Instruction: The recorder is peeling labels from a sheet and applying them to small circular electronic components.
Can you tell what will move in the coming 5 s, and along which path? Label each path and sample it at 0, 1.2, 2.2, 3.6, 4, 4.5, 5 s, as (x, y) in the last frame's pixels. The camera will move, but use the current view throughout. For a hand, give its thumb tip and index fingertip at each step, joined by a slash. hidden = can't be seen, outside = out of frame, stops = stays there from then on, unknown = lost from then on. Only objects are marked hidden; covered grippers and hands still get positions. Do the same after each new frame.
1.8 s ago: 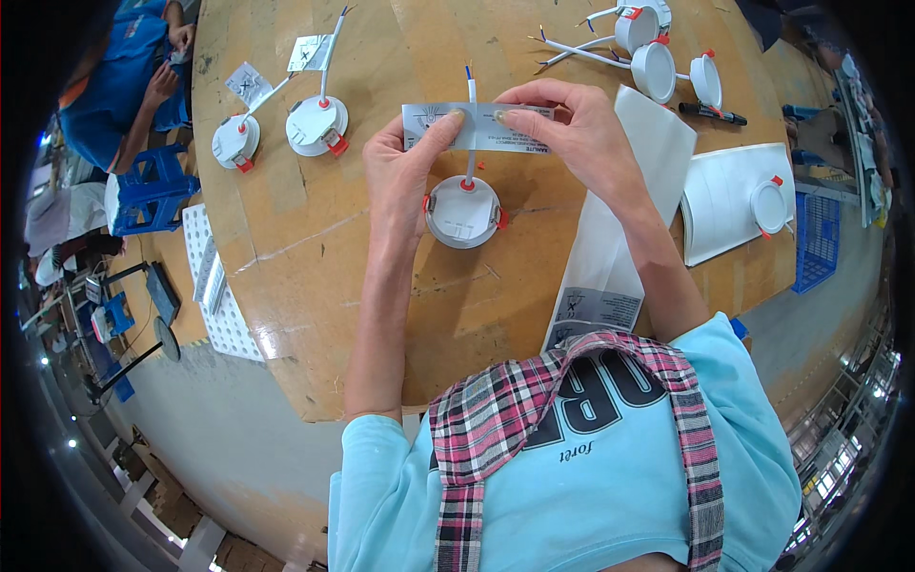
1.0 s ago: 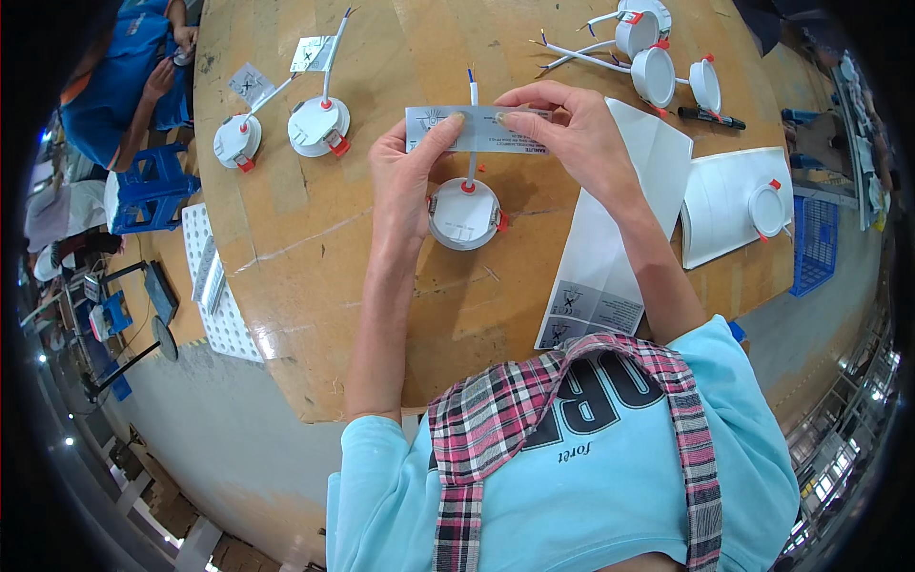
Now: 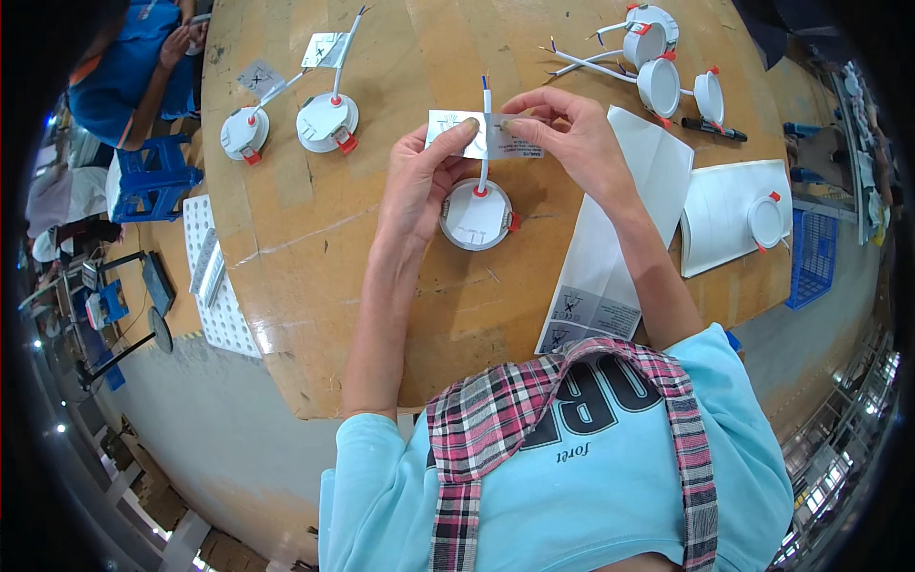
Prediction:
white round downlight with cable: (476, 214) (491, 209) (512, 202) (509, 202) (514, 205) (502, 195) (508, 201)
silver printed label: (486, 136) (507, 130) (484, 131) (481, 128) (482, 127) (484, 133) (492, 130)
left hand: (464, 123)/(474, 123) (492, 180)/(481, 162) (511, 177)/(509, 157) (513, 180)/(509, 162) (514, 181)/(511, 164) (462, 142)/(445, 125) (464, 122)/(469, 125)

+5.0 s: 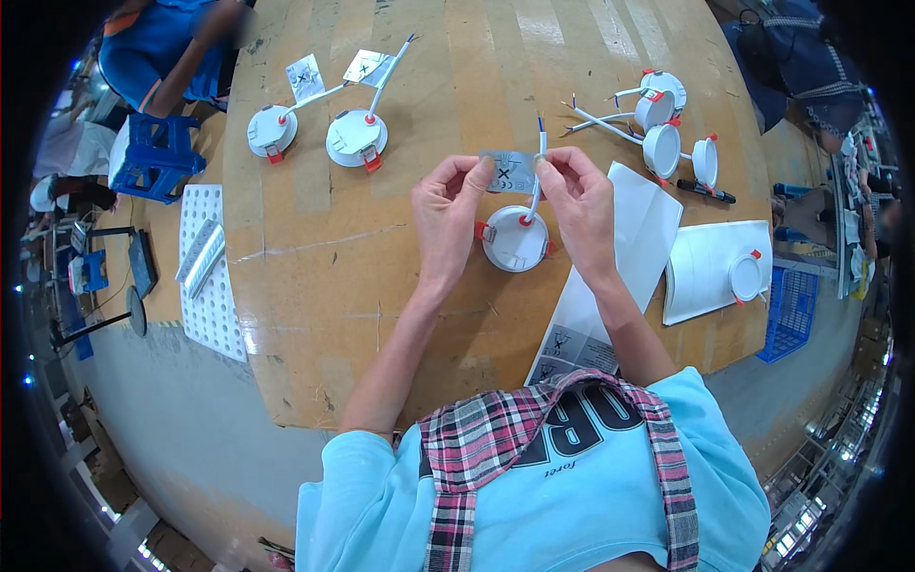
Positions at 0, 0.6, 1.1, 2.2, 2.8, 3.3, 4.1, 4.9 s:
white round downlight with cable: (515, 239) (516, 241) (524, 231) (413, 135) (413, 135) (419, 136) stops
silver printed label: (508, 172) (512, 173) (534, 159) (372, 69) (372, 69) (383, 70) stops
left hand: (488, 162)/(490, 165) (499, 166)/(501, 164) (475, 155)/(472, 139) (567, 312)/(554, 274) (355, 59)/(343, 48) (371, 57)/(368, 58) (373, 58)/(372, 59) (568, 340)/(566, 314)
right hand: (536, 162)/(533, 167) (535, 162)/(537, 168) (556, 152)/(548, 155) (640, 233)/(633, 220) (529, 150)/(522, 141) (389, 58)/(396, 67) (393, 63)/(395, 68) (613, 318)/(617, 301)

